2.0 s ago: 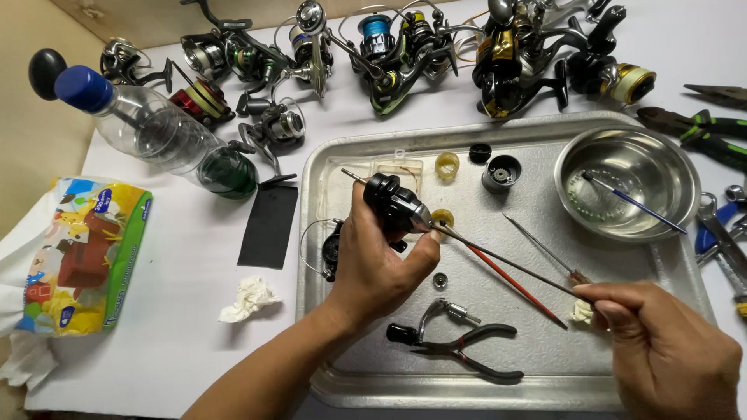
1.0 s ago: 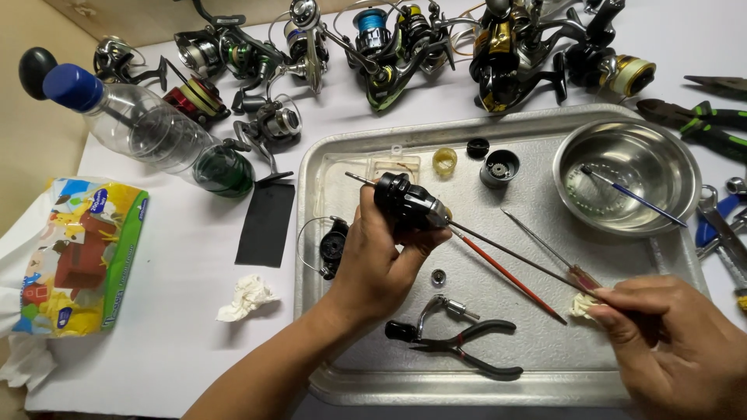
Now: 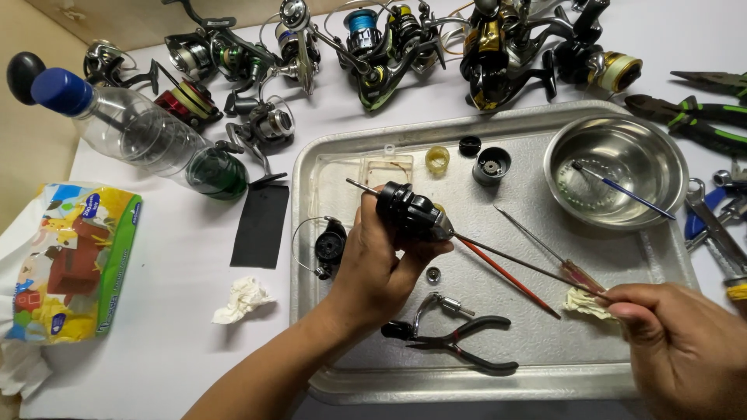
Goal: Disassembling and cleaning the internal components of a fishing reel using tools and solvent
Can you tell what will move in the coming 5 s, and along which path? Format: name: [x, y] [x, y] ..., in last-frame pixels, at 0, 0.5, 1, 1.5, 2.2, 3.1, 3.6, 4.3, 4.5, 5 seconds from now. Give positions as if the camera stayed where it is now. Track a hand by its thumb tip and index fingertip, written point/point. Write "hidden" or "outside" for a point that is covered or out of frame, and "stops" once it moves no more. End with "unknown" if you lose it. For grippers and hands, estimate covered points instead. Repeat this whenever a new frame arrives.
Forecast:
black fishing reel body: [411, 215] [410, 215] [411, 217] [416, 222] [414, 227] [472, 271] [472, 272] [484, 285] [495, 271] [455, 241]
long screwdriver with red and yellow handle: [572, 283] [574, 287] [575, 289] [580, 293] [577, 307] [553, 248] [558, 248] [560, 241] [586, 234] [614, 227]
chrome reel rear cover: [442, 228] [442, 227] [445, 230] [450, 237] [445, 246] [509, 289] [507, 282] [493, 275] [489, 273] [479, 267]
left hand: [448, 246]/[411, 211] [446, 247]/[409, 207] [448, 250]/[406, 200] [456, 259]/[417, 213] [460, 271]/[415, 211] [492, 302]/[468, 273] [491, 298]/[468, 267] [489, 307]/[497, 261] [488, 315]/[480, 221] [430, 240]/[450, 217]
right hand: [624, 310]/[607, 295] [609, 311]/[604, 286] [614, 305]/[614, 296] [621, 303]/[607, 305] [609, 317]/[597, 311] [507, 312]/[510, 286] [507, 303]/[512, 278] [524, 298]/[503, 263] [519, 296]/[534, 265] [588, 268]/[560, 263]

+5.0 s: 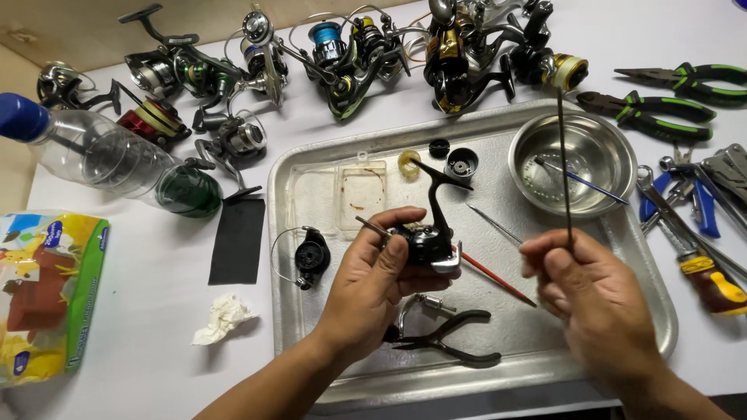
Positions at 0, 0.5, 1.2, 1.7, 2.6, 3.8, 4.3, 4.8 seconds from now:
black fishing reel body: [425, 240] [433, 248] [417, 246] [372, 223] [369, 270] [373, 283] stops
long screwdriver with red and yellow handle: [568, 216] [527, 227] [524, 229] [549, 240] [530, 248] [525, 235] stops
chrome reel rear cover: [449, 264] [465, 268] [452, 291] [452, 291] [452, 291] [460, 279] [466, 279] [478, 285]
left hand: [400, 241]/[419, 218] [405, 241]/[427, 224] [376, 224]/[423, 240] [356, 240]/[351, 216] [364, 294]/[361, 248] [360, 304]/[369, 264] [362, 302]/[370, 262] [368, 299]/[373, 263]
right hand: [549, 256]/[525, 253] [503, 277]/[487, 255] [533, 256]/[500, 272] [559, 259]/[538, 248] [524, 283]/[519, 266] [463, 293]/[464, 287] [471, 276]/[461, 293] [490, 272]/[454, 267]

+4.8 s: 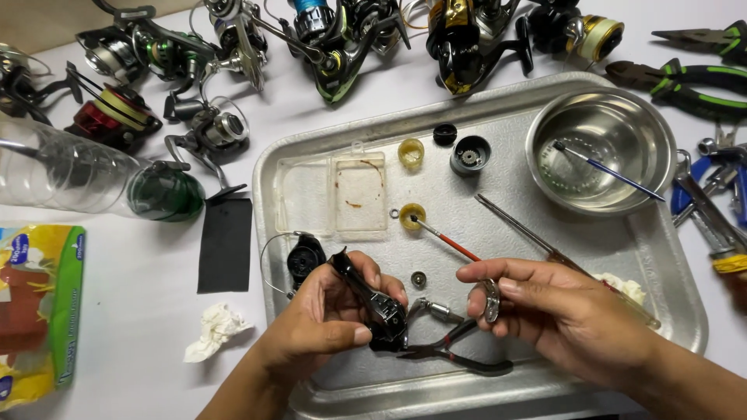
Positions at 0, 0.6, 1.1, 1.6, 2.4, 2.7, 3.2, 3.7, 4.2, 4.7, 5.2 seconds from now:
black fishing reel body: [378, 310] [392, 310] [393, 310] [393, 316] [391, 320] [394, 319] [393, 319] [383, 308] [370, 303] [371, 309] [360, 294]
chrome reel rear cover: [490, 300] [516, 316] [519, 302] [497, 314] [494, 315] [492, 319] [498, 322] [507, 322] [480, 301] [473, 293] [473, 286]
left hand: [368, 336]/[372, 287] [401, 332]/[406, 301] [400, 332]/[402, 300] [395, 339]/[396, 300] [384, 346]/[384, 298] [386, 341]/[385, 298] [386, 342]/[385, 298] [366, 323]/[384, 273] [367, 337]/[374, 270] [391, 351]/[374, 268] [387, 333]/[355, 262]
right hand: [503, 286]/[463, 277] [528, 298]/[486, 291] [513, 310]/[490, 303] [503, 322]/[503, 308] [485, 331]/[482, 303] [490, 341]/[506, 332] [496, 349]/[502, 332] [509, 346]/[519, 331] [486, 301]/[487, 297] [473, 286]/[476, 285] [526, 252]/[524, 252]

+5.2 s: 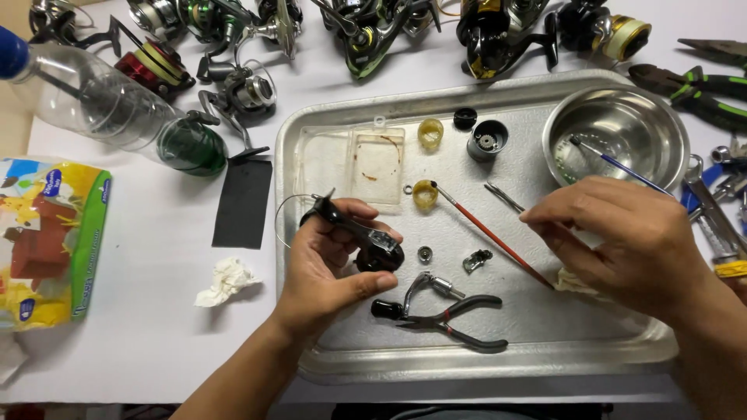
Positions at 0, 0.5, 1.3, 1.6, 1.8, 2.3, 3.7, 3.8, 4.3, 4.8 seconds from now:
black fishing reel body: [372, 245] [401, 287] [385, 251] [389, 256] [394, 262] [399, 268] [403, 283] [402, 284] [395, 272] [364, 280]
long screwdriver with red and yellow handle: [514, 203] [531, 201] [533, 205] [543, 212] [547, 214] [578, 228] stops
crumpled yellow-stained tissue: [573, 282] [573, 282] [573, 282] [573, 282] [573, 282] [573, 282] [583, 286] [582, 285] [577, 293] [596, 294]
left hand: [395, 281]/[370, 216] [420, 324]/[415, 265] [400, 284]/[392, 213] [406, 290]/[392, 228] [410, 295]/[396, 234] [412, 302]/[407, 232] [414, 323]/[404, 271] [414, 324]/[406, 271] [399, 311]/[403, 256] [418, 328]/[399, 251]
right hand: [535, 223]/[532, 222] [545, 226]/[535, 218] [552, 214]/[549, 206] [561, 211]/[555, 202] [564, 210]/[556, 199] [594, 211]/[591, 203] [599, 270]/[593, 278] [603, 272]/[594, 279] [581, 290]/[587, 291] [595, 308]/[587, 280]

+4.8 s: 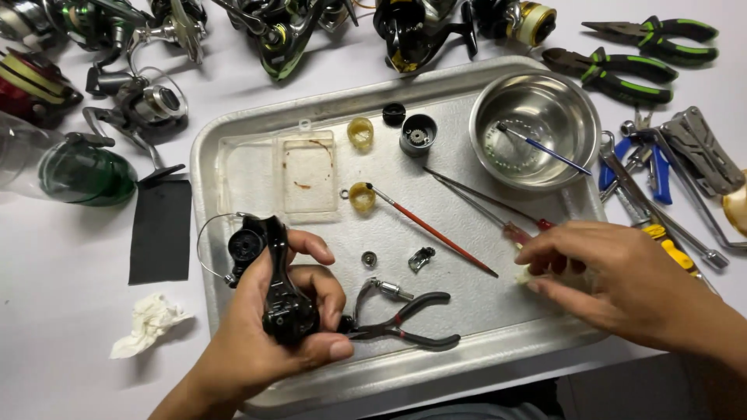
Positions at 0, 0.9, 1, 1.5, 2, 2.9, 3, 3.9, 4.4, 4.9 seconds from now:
black fishing reel body: [287, 303] [475, 277] [473, 276] [481, 281] [499, 309] [436, 259] [437, 260] [471, 283] [444, 289] [477, 295]
crumpled yellow-stained tissue: [528, 278] [466, 279] stops
left hand: [352, 346]/[326, 264] [504, 294]/[474, 250] [503, 295]/[477, 253] [519, 302]/[490, 253] [516, 331]/[499, 280] [489, 292]/[450, 261] [488, 292]/[451, 260] [514, 313]/[493, 275] [486, 317]/[464, 279] [528, 324]/[492, 274]
right hand: [531, 289]/[521, 263] [522, 294]/[529, 292] [530, 293]/[533, 294] [531, 300]/[531, 304] [571, 286]/[573, 283] [498, 289]/[483, 274] [497, 290]/[488, 280] [579, 258]/[576, 254] [560, 281]/[553, 268] [553, 285]/[557, 271]

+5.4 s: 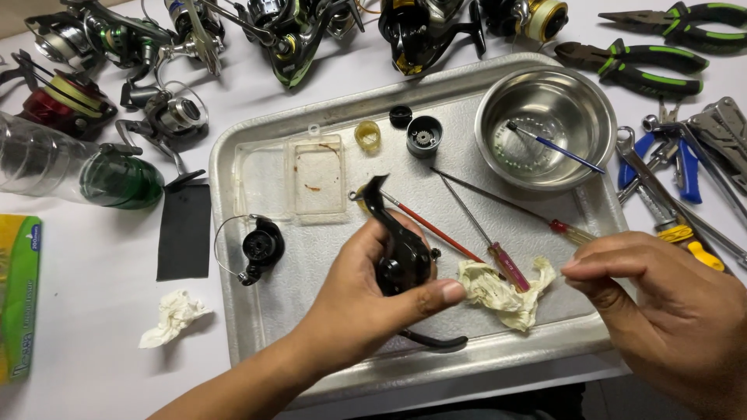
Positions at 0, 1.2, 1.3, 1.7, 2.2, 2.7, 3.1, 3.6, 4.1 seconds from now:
black fishing reel body: [403, 254] [417, 308] [416, 309] [417, 309] [417, 310] [421, 313] [419, 314] [422, 315] [411, 319]
left hand: [460, 289]/[421, 264] [442, 343]/[434, 307] [444, 343]/[433, 308] [442, 345]/[435, 306] [441, 345]/[430, 309] [445, 347]/[434, 311] [444, 346]/[432, 312] [445, 337]/[438, 312] [438, 345]/[430, 321]
right hand: [574, 268]/[572, 272] [467, 334]/[484, 329] [471, 331]/[489, 332] [495, 324]/[479, 318] [478, 331]/[494, 320] [467, 333]/[493, 331] [468, 340]/[514, 337] [476, 351]/[521, 364] [451, 367]/[498, 346]

